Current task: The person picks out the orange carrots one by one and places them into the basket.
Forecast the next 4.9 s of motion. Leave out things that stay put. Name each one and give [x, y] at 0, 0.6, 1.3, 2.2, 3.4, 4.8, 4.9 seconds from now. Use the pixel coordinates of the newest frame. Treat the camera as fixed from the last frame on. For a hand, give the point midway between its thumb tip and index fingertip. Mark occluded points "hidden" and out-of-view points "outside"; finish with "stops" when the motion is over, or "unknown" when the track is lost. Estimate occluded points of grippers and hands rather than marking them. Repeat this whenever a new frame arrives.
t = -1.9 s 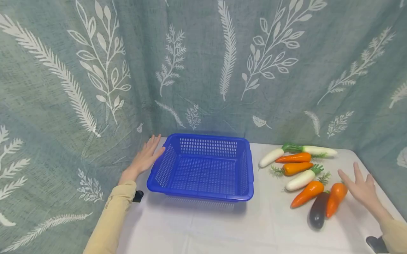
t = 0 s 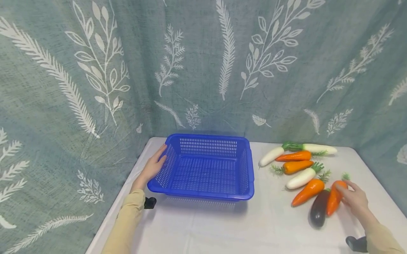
orange carrot: [336, 196] [336, 196] [337, 196] [341, 195] hidden [318, 178] [317, 177]

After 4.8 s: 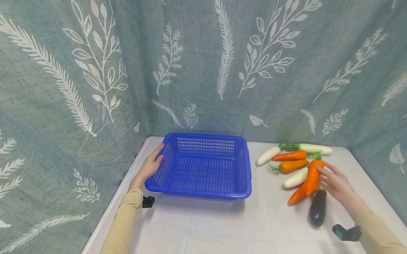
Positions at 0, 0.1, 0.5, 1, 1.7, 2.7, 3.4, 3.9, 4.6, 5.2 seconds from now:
orange carrot: [313, 177] [312, 176] [306, 175] [298, 171] [286, 166] [255, 158] [235, 158] [224, 161] [210, 166] [202, 169]
right hand: [308, 162] [308, 162] [302, 160] [293, 158] [282, 152] [253, 145] [234, 145] [223, 148] [211, 154] [202, 155]

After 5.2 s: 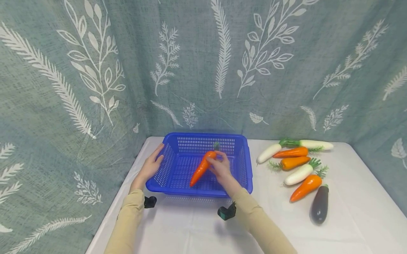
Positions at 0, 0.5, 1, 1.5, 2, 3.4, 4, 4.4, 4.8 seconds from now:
orange carrot: [202, 168] [197, 170] [197, 172] [197, 173] [189, 172] [180, 171] stops
right hand: [202, 154] [194, 156] [193, 160] [194, 162] [188, 164] [185, 161] [187, 159] [188, 157] [191, 158]

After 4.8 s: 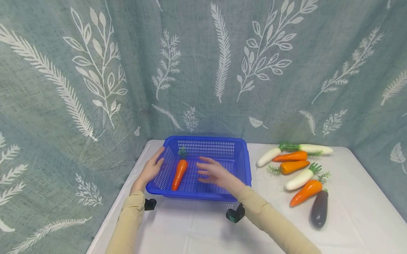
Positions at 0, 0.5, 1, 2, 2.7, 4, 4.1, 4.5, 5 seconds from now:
right hand: [191, 161] [201, 159] [210, 158] [229, 153] [247, 151] [290, 155] [293, 156] [307, 160] [312, 167]

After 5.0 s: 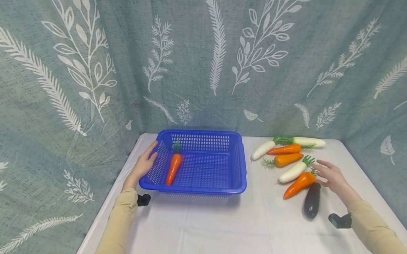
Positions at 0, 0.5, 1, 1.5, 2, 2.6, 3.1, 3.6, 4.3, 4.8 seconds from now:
orange carrot: [300, 184] [300, 184] [295, 183] [291, 182] [291, 182] [291, 181] [292, 181] [293, 179] [296, 174] [299, 168]
dark purple eggplant: [312, 201] [312, 201] [308, 200] [305, 199] [302, 197] [309, 210] [309, 209] [308, 204] [311, 210] [313, 216]

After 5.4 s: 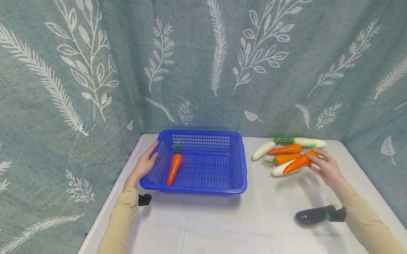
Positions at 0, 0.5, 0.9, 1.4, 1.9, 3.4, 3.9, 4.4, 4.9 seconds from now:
orange carrot: [300, 162] [294, 161] [288, 160] [281, 157] [273, 155] [240, 156] [230, 158] [221, 161] [212, 163]
right hand: [296, 151] [291, 149] [284, 146] [279, 145] [271, 142] [241, 143] [231, 145] [222, 146] [213, 149]

